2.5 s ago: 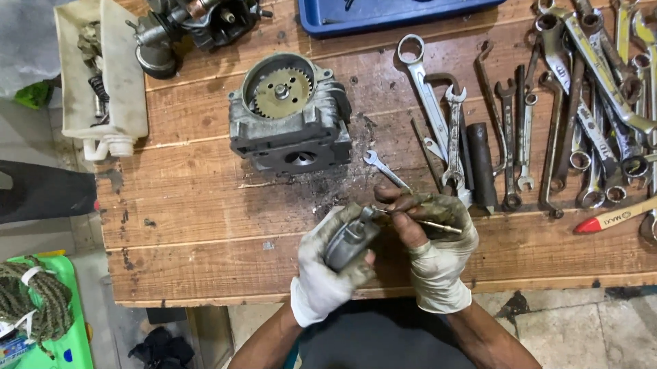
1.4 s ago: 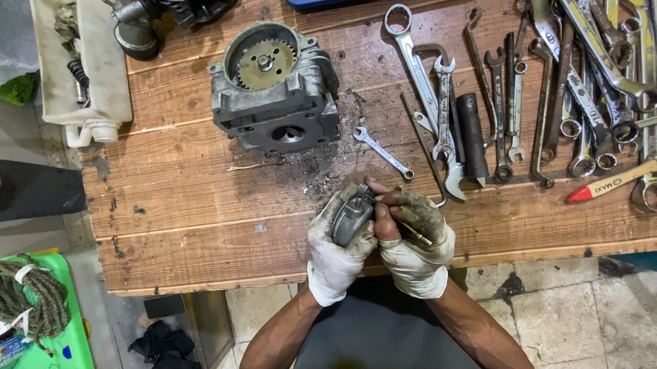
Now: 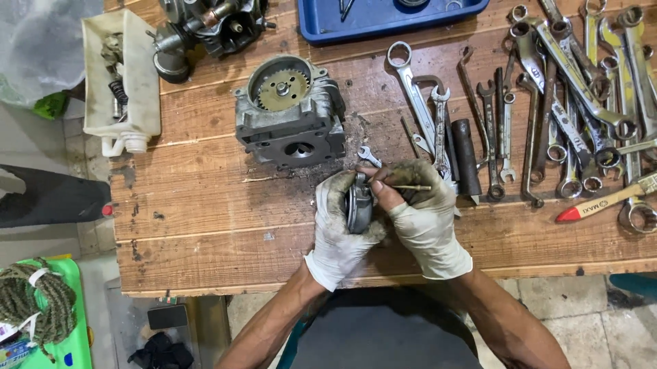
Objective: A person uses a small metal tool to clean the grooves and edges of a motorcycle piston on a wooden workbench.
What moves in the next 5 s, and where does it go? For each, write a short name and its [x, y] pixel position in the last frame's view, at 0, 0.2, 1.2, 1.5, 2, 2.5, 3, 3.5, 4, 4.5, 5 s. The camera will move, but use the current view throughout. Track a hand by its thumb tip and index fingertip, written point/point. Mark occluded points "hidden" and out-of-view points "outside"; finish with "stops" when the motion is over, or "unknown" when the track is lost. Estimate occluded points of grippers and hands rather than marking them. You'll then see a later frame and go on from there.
round grey metal piston part: [358, 205] [358, 204] [360, 209] [361, 211] [361, 209] [360, 210] [362, 215] [359, 218] stops
thin brass-colored metal pick: [401, 187] [401, 181] [400, 197] [399, 190] [398, 185] [398, 187] [397, 192] [404, 197] [402, 196] [416, 236] [402, 239]
left hand: [388, 221]/[354, 178] [389, 224]/[351, 177] [391, 235]/[351, 179] [355, 224]/[349, 173] [309, 188]/[336, 166] [278, 190]/[331, 167] [390, 246]/[352, 172] [379, 245]/[351, 181] [376, 242]/[348, 176] [389, 245]/[353, 193] [380, 226]/[350, 190]
right hand: [366, 180]/[380, 178] [366, 182]/[379, 177] [360, 184]/[375, 184] [365, 177]/[380, 179] [370, 173]/[380, 176] [371, 176]/[386, 180] [370, 184]/[383, 186] [378, 195]/[394, 193] [370, 192]/[385, 192] [382, 226]/[399, 226] [374, 219]/[384, 226]

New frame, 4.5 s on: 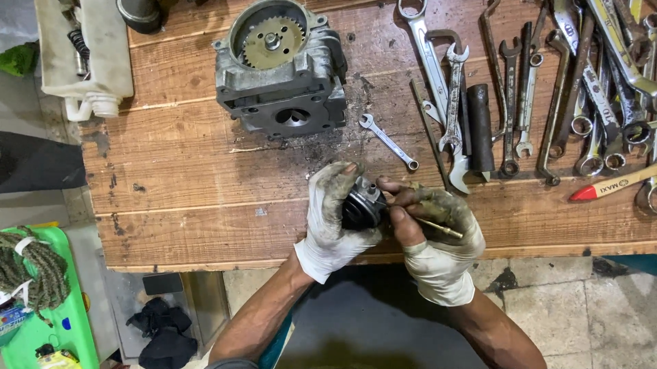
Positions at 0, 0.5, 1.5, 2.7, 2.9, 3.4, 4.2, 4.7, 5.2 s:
thin brass-colored metal pick: [423, 220] [407, 223] [425, 215] [408, 208] [406, 210] [407, 214] [400, 221] stops
left hand: [391, 226]/[353, 169] [382, 206]/[350, 166] [386, 220]/[369, 167] [374, 231]/[346, 159] [381, 230]/[360, 168] [383, 220]/[365, 168] [375, 207]/[362, 171] [370, 208]/[356, 171] [370, 210]/[355, 170]
right hand: [385, 208]/[405, 209] [377, 199]/[387, 208] [396, 195]/[409, 199] [368, 192]/[384, 192] [366, 190]/[382, 190] [364, 191]/[381, 192] [373, 194]/[382, 204] [366, 192]/[376, 204] [365, 193]/[377, 201]

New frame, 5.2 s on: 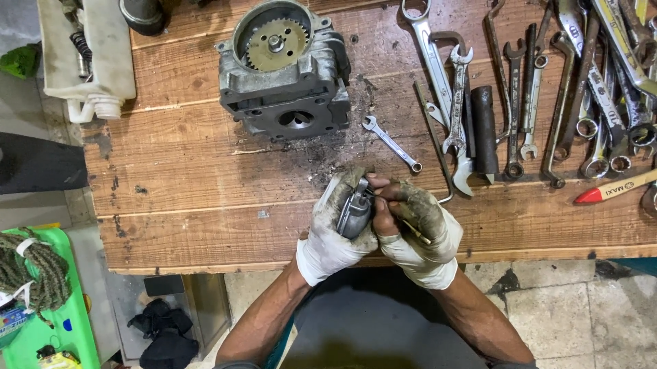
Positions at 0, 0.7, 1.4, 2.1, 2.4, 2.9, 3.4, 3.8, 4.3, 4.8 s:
thin brass-colored metal pick: [404, 221] [405, 221] [402, 221] [404, 220] [403, 218] [403, 218] [411, 218] [417, 220] [422, 218] [417, 220]
left hand: [373, 212]/[358, 171] [370, 217]/[354, 172] [369, 220]/[351, 171] [377, 214]/[362, 172] [377, 214]/[363, 171] [377, 209]/[364, 174] [385, 215]/[375, 179] [388, 217]/[379, 183] stops
right hand: [368, 195]/[380, 202] [370, 191]/[382, 201] [369, 193]/[379, 203] [372, 192]/[381, 202] [373, 192]/[382, 202] [369, 193]/[377, 206] [378, 196]/[392, 210] [379, 197]/[394, 205] [383, 198]/[400, 202] [378, 198]/[394, 204]

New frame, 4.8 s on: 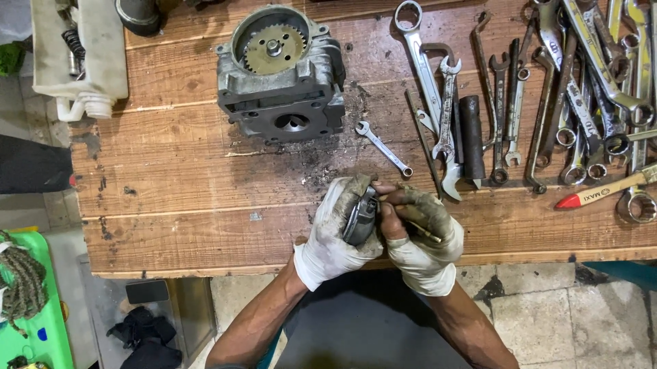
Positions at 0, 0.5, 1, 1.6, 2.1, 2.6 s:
left hand: [385, 223]/[375, 181] [383, 216]/[378, 187] [387, 225]/[377, 191] [383, 222]/[372, 182] [380, 209]/[372, 181] [382, 216]/[368, 177]

